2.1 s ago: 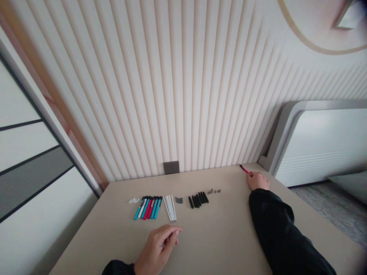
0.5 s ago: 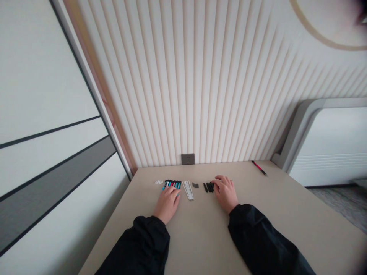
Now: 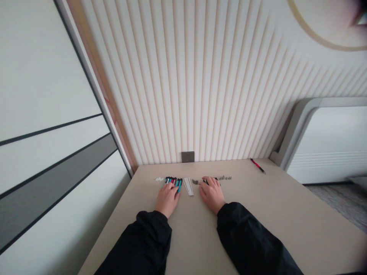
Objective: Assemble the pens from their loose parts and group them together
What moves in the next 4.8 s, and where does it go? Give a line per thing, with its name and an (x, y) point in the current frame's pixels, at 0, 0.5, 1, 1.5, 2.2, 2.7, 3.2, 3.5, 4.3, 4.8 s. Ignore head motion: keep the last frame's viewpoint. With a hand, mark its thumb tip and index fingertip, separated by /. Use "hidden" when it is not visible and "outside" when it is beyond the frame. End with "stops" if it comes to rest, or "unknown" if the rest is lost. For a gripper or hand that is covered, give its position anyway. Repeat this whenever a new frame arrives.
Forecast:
white ink refill: (192, 186) (192, 186) (192, 186) (192, 186) (192, 187) (196, 188) (198, 187) (200, 186) (189, 187) (188, 186)
left hand: (179, 193)/(179, 191) (182, 192)/(179, 193) (181, 194)/(182, 193) (180, 193)/(182, 194) (181, 195)/(183, 195) (182, 195)/(183, 195) (182, 194)/(183, 195) (185, 194)/(184, 183) stops
right hand: (202, 187)/(199, 186) (205, 187)/(202, 186) (208, 184)/(205, 182) (198, 192)/(195, 187) (196, 196)/(193, 194) (199, 192)/(198, 194) (203, 190)/(200, 189) (200, 188)/(197, 185) (204, 187)/(204, 187) (206, 186)/(205, 185)

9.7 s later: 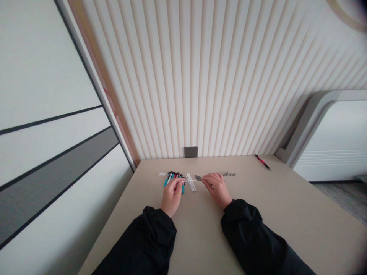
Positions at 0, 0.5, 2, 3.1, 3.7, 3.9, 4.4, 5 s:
white ink refill: (190, 180) (191, 182) (190, 192) (188, 189) (187, 187) (188, 187) (189, 188) (189, 189)
black pen grip section: hidden hidden (209, 179) (210, 181) (202, 181) (200, 184) (199, 185) (197, 188)
small metal spring: (200, 180) (198, 181) (194, 192) hidden hidden hidden hidden hidden
left hand: (182, 182)/(185, 181) (184, 184)/(187, 183) (192, 195)/(194, 190) (189, 190)/(191, 189) stops
right hand: (203, 181)/(201, 181) (201, 183)/(199, 183) (198, 192)/(197, 194) (210, 182)/(211, 182) (205, 183)/(204, 182) (202, 185)/(201, 184) (201, 186)/(200, 186) (200, 188)/(199, 188)

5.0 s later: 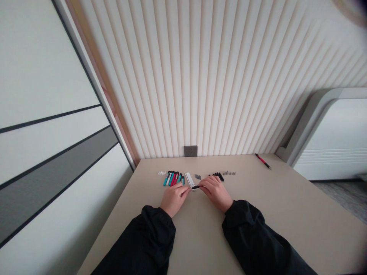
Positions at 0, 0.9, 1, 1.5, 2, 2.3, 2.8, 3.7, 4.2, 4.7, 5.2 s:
white ink refill: (189, 189) (189, 188) (189, 190) (186, 186) (186, 185) (188, 187) (195, 175) (195, 175) (195, 177) (199, 176) (199, 175)
teal pen barrel: (183, 181) (183, 181) (183, 181) (183, 181) (183, 181) (183, 181) (184, 186) (185, 186) (185, 187) (192, 187) (193, 188)
black pen grip section: (197, 187) (198, 186) (196, 188) (197, 190) (196, 191) (197, 192) (203, 182) (203, 184) (203, 184) (204, 184) (200, 184)
left hand: (189, 189)/(190, 191) (190, 191)/(194, 182) (191, 192)/(195, 183) (189, 187)/(188, 180) (189, 186)/(186, 180) (191, 188)/(189, 184) (181, 185)/(187, 180) (188, 189)/(192, 187) (187, 191)/(187, 193) (191, 191)/(195, 187) (193, 191)/(194, 189)
right hand: (200, 188)/(199, 187) (202, 189)/(198, 181) (200, 190)/(196, 184) (198, 193)/(192, 189) (196, 194)/(191, 190) (196, 195)/(193, 193) (203, 184)/(198, 179) (202, 186)/(198, 180) (202, 187)/(197, 180) (203, 188)/(200, 182) (200, 190)/(193, 189)

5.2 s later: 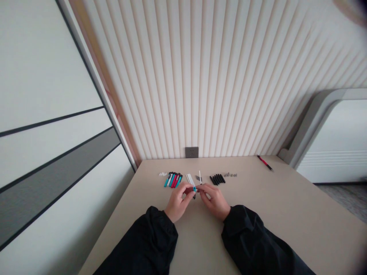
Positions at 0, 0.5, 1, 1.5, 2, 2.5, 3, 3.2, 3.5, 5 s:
white ink refill: (200, 176) (201, 178) (203, 177) (202, 176) (202, 177) (201, 178) (199, 179) (199, 180) (200, 179) (195, 186)
teal pen barrel: (194, 189) (197, 192) (202, 191) (199, 186) (198, 186) (197, 187) (197, 189) (197, 191) (196, 188) (190, 184)
small white plastic pen part: hidden hidden hidden hidden (161, 171) (192, 184) (193, 186) (194, 187) hidden hidden
left hand: (194, 192)/(195, 190) (195, 192)/(195, 190) (156, 175)/(159, 170) (159, 175)/(161, 174) (161, 172)/(164, 170) (188, 188)/(194, 184) (190, 190)/(196, 186) (192, 191)/(196, 187) (195, 195)/(196, 185) (189, 188)/(192, 183)

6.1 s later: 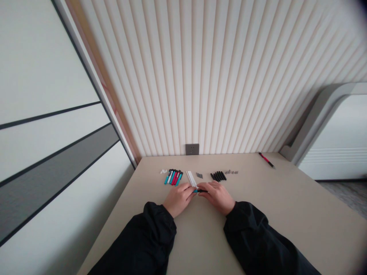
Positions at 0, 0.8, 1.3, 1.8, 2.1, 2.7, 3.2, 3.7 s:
teal pen barrel: (194, 191) (192, 187) (193, 189) (193, 188) (193, 188) (193, 188) (194, 186) (194, 184)
black pen grip section: (202, 191) (201, 185) (200, 189) (201, 187) (201, 187) (202, 187) (204, 185) (205, 182)
left hand: (195, 194)/(196, 191) (193, 189)/(196, 184) (194, 191)/(198, 188) (194, 190)/(197, 187) (194, 190)/(197, 187) (193, 190)/(196, 188) (193, 188)/(194, 184) (186, 181)/(187, 184)
right hand: (200, 194)/(197, 187) (203, 187)/(202, 183) (205, 186)/(206, 196) (204, 188)/(203, 189) (205, 186)/(203, 190) (202, 190)/(202, 186) (207, 183)/(208, 192) (210, 179)/(209, 189)

